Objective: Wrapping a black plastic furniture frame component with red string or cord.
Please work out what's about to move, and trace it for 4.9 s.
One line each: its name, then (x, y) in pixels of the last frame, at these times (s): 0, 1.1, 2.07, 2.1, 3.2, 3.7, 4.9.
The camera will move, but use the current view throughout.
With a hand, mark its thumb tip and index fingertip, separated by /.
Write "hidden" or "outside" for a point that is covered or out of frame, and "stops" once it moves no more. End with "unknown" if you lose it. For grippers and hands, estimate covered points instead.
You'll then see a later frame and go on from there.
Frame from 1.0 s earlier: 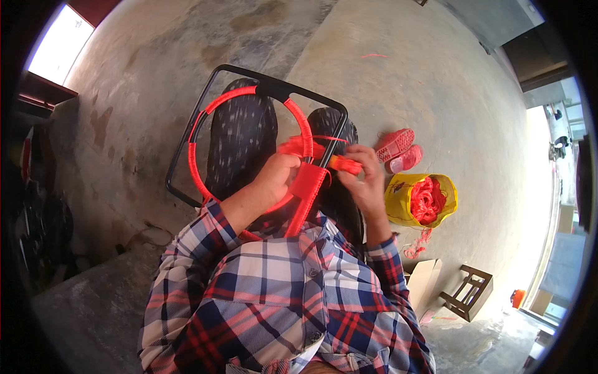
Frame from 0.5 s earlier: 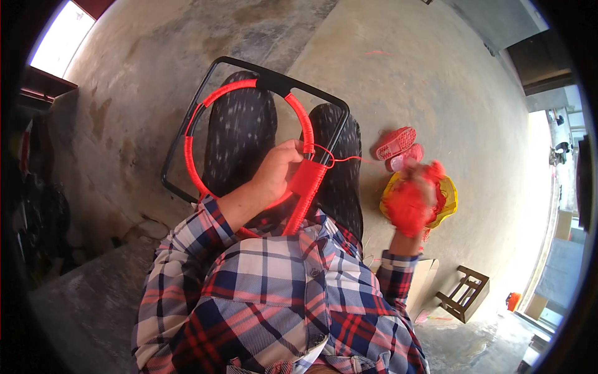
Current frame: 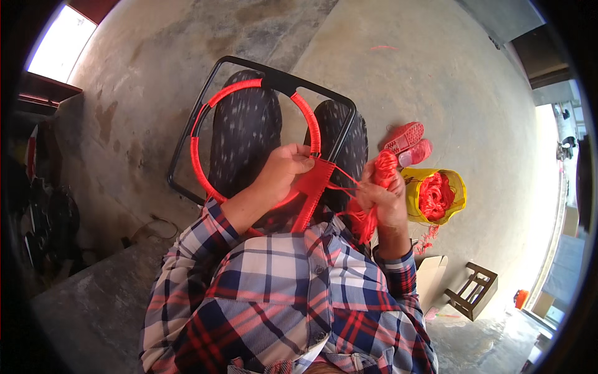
bundle of red cord: (378, 192) (343, 185) (358, 177) (351, 190) (410, 184) (389, 213) (329, 137)
left hand: (310, 162)/(315, 155) (306, 144)/(315, 146) (300, 144)/(305, 143) (299, 143)/(303, 142) (304, 150)/(321, 149) (301, 155)/(312, 152) (295, 152)/(302, 136)
right hand: (365, 184)/(370, 175) (331, 172)/(333, 142) (367, 172)/(367, 164) (365, 179)/(365, 173) (406, 169)/(406, 172) (385, 202)/(386, 208) (338, 142)/(346, 118)

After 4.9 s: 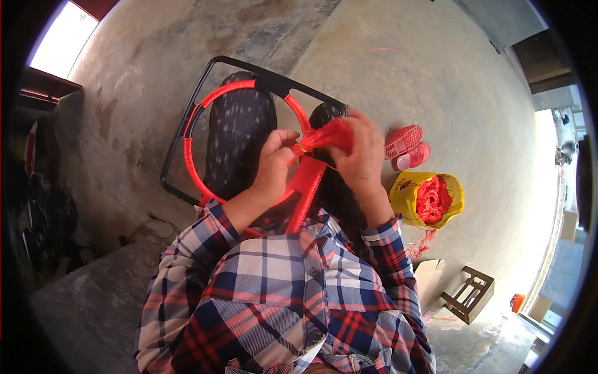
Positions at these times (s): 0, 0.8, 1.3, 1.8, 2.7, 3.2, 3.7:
bundle of red cord: (327, 137) (444, 211) (381, 183) (488, 224) (312, 160) (343, 174) (402, 184)
left hand: (293, 152)/(300, 136) (299, 156)/(311, 146) (310, 163)/(314, 159) (296, 139)/(314, 148) (290, 137)/(295, 140) (290, 136)/(296, 137) (302, 149)/(322, 147)
right hand: (336, 143)/(344, 119) (463, 203)/(458, 189) (367, 171)/(372, 168) (494, 214)/(490, 215) (333, 155)/(339, 129) (362, 175)/(365, 172) (403, 170)/(398, 167)

